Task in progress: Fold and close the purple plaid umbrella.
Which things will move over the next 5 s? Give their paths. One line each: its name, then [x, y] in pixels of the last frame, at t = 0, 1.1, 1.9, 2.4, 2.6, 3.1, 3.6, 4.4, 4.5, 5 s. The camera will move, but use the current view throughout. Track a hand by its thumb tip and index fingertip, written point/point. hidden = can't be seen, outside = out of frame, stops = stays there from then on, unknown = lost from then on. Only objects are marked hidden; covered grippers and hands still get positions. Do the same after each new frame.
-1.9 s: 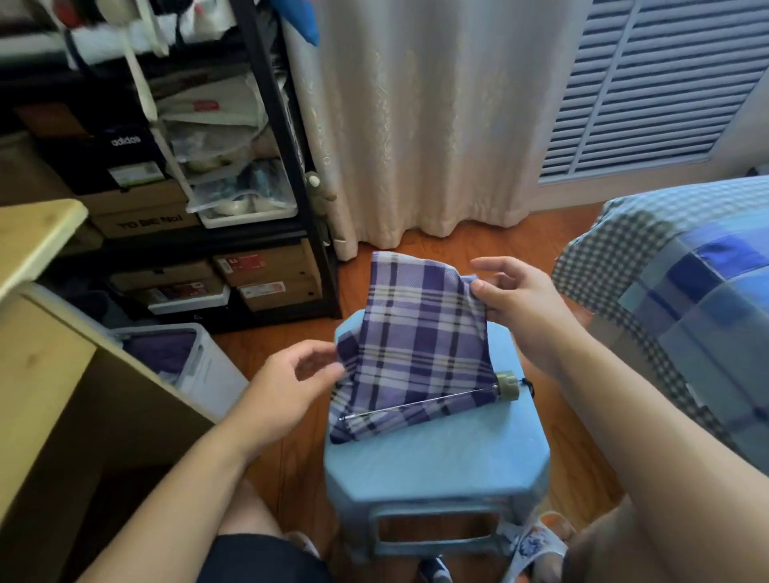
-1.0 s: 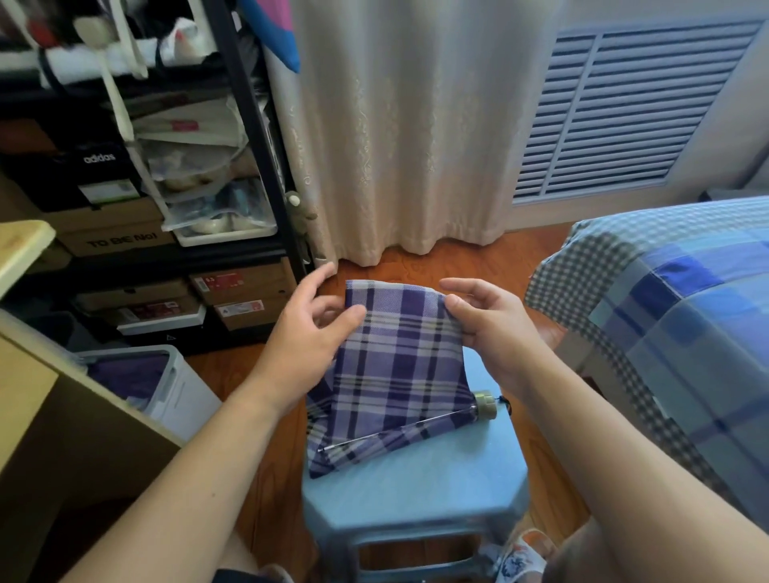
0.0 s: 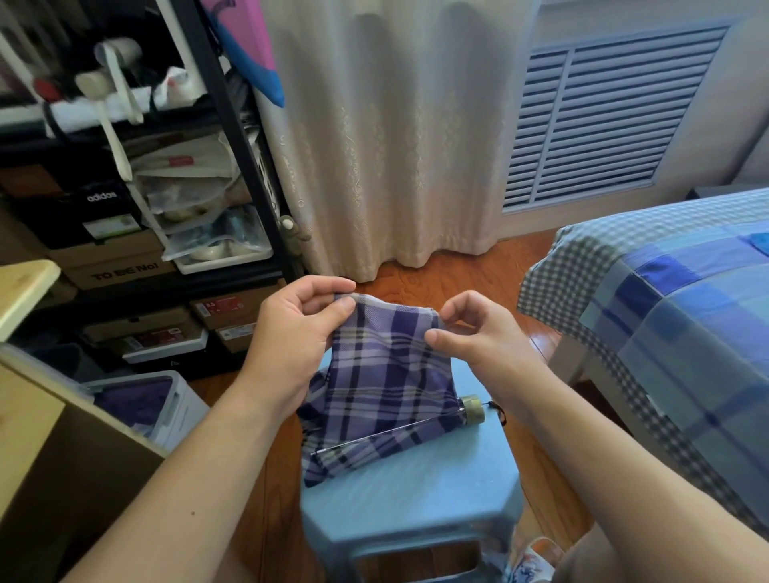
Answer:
purple plaid folding umbrella: [384, 391] [386, 383] [384, 367] [382, 371] [374, 372] [393, 397] [403, 426] [400, 440] stops
left hand: [349, 302]/[354, 289] [329, 304]/[326, 268] [321, 385]/[309, 364] [333, 394]/[312, 371] [293, 374]/[284, 377] [361, 443]/[351, 453] [331, 466]/[334, 411] [338, 458]/[343, 430] [338, 458]/[343, 430] [334, 443]/[338, 408]
right hand: [425, 338]/[439, 323] [427, 309]/[433, 272] [408, 274]/[404, 288] [450, 393]/[445, 372] [447, 395]/[449, 386] [404, 458]/[408, 482] [440, 389]/[444, 387] [423, 414]/[433, 380] [423, 418]/[428, 372] [432, 391]/[438, 386]

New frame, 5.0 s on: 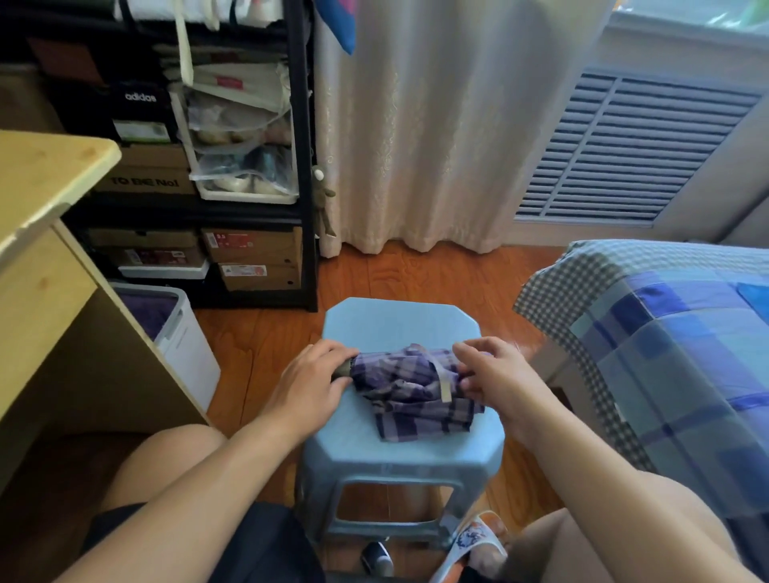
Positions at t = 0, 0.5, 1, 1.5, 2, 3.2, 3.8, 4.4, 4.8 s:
left hand: [346, 380]/[355, 349] [387, 411]/[387, 385] [388, 363]/[394, 363] [385, 387]/[378, 375] [387, 393]/[382, 375] [392, 400]/[400, 392] [392, 403]/[390, 382] [394, 389]/[395, 393] [386, 380]/[386, 385]
right hand: [451, 348]/[454, 347] [438, 317]/[440, 302] [452, 380]/[459, 365] [453, 381]/[457, 354] [453, 386]/[455, 359] [466, 391]/[465, 390] [446, 413]/[445, 398] [439, 389]/[443, 338] [434, 402]/[442, 351]

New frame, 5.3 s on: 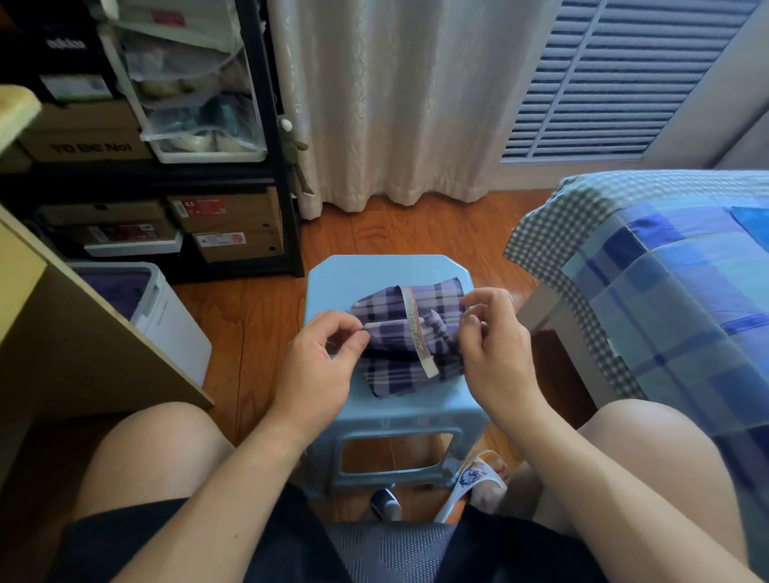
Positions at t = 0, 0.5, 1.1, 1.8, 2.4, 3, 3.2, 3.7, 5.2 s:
purple plaid folding umbrella: [406, 334] [410, 338] [413, 334] [411, 336] [409, 337] [413, 338] [417, 335] [412, 336] [420, 349]
left hand: [364, 335]/[367, 338] [377, 342]/[378, 349] [373, 338]/[376, 339] [375, 352]/[372, 335] [375, 351]/[366, 341] [383, 356]/[379, 338] [385, 358]/[387, 311] [385, 365]/[389, 363] [380, 362]/[373, 333]
right hand: [467, 314]/[462, 303] [471, 322]/[455, 303] [477, 310]/[471, 296] [467, 326]/[468, 310] [485, 327]/[469, 316] [487, 318]/[470, 311] [487, 312]/[470, 309] [483, 324]/[472, 319] [487, 340]/[479, 334]

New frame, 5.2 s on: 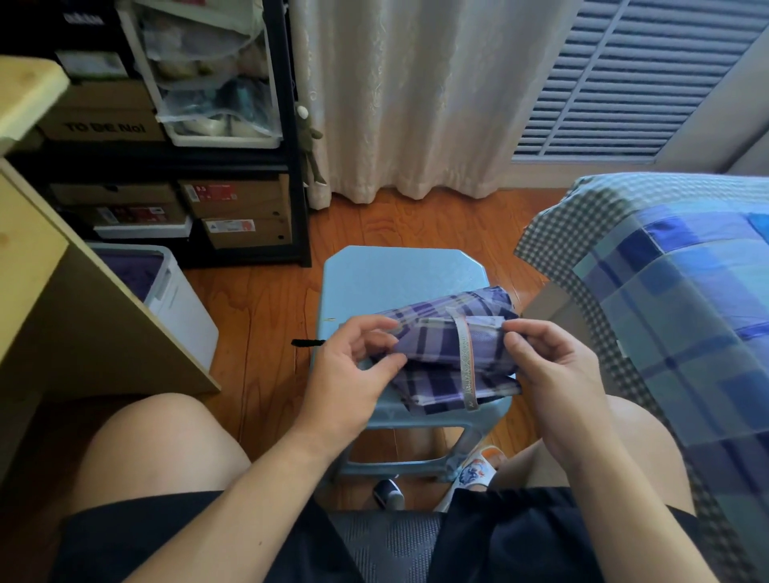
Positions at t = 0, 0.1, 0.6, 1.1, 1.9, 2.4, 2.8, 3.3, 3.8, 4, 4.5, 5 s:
purple plaid folding umbrella: [441, 343] [439, 345] [442, 344] [441, 346] [431, 312] [431, 321] [427, 318] [426, 316] [418, 306] [419, 311] [426, 343] [423, 341]
left hand: [401, 354]/[396, 325] [407, 349]/[399, 314] [423, 356]/[416, 299] [366, 352]/[363, 320] [406, 372]/[413, 335] [399, 380]/[402, 382] [338, 300]/[330, 284] [356, 317]/[342, 301] [338, 321]/[338, 295] [331, 320]/[342, 296] [351, 354]/[367, 312] [334, 359]/[358, 327]
right hand: [507, 336]/[501, 329] [509, 333]/[503, 325] [528, 308]/[519, 289] [534, 311]/[524, 301] [494, 359]/[488, 343] [437, 396]/[468, 401] [433, 435]/[444, 409] [436, 427]/[451, 418] [459, 428]/[439, 426] [476, 435]/[464, 407] [492, 320]/[465, 321] [437, 278]/[431, 293]

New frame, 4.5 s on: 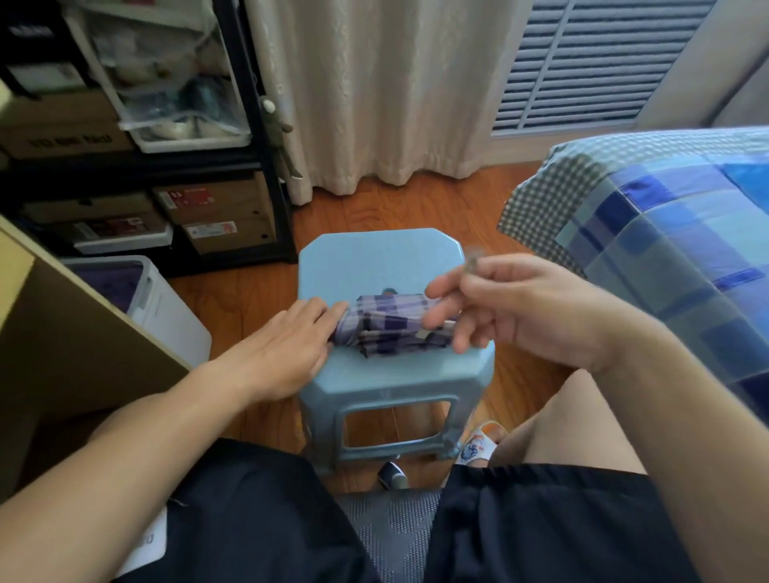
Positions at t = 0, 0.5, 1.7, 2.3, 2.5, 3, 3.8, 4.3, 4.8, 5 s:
purple plaid folding umbrella: [401, 322] [404, 322] [387, 335] [384, 340] [378, 341] [383, 346] [390, 348] [399, 348] [389, 341] [408, 327]
left hand: [332, 342]/[345, 299] [317, 349]/[337, 315] [332, 351]/[328, 327] [330, 342]/[330, 314] [321, 365]/[324, 344] [335, 352]/[342, 326] [341, 371]/[345, 354] [341, 372]/[343, 354] [352, 365]/[354, 316] [406, 351]/[397, 295]
right hand: [456, 290]/[431, 295] [412, 258]/[408, 274] [409, 297]/[401, 299] [424, 331]/[415, 326] [414, 348]/[405, 344] [421, 338]/[410, 337] [414, 332]/[415, 333] [410, 332]/[411, 324] [415, 371]/[412, 309] [414, 343]/[421, 311]

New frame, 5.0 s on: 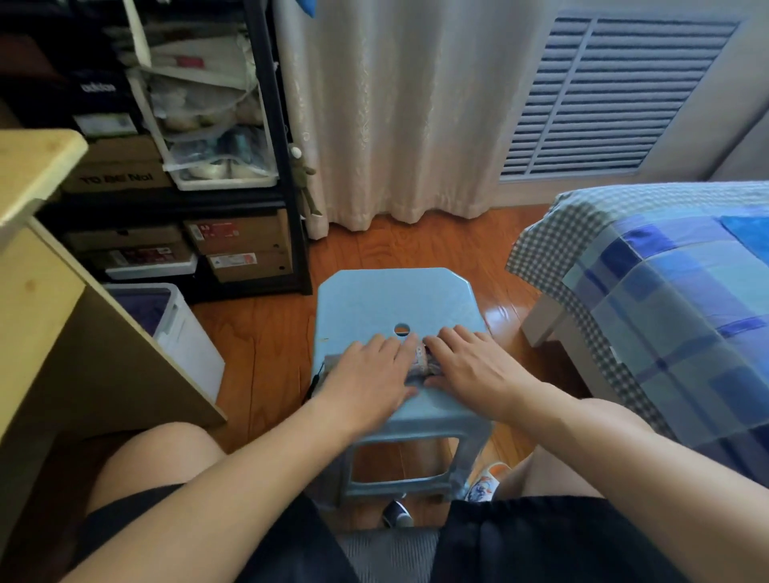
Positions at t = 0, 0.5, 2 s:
purple plaid folding umbrella: [419, 361] [407, 280] outside
left hand: [417, 384]/[409, 330] [368, 284]/[357, 274] [37, 92]/[40, 94]
right hand: [424, 377]/[431, 346] [429, 300]/[447, 290] outside

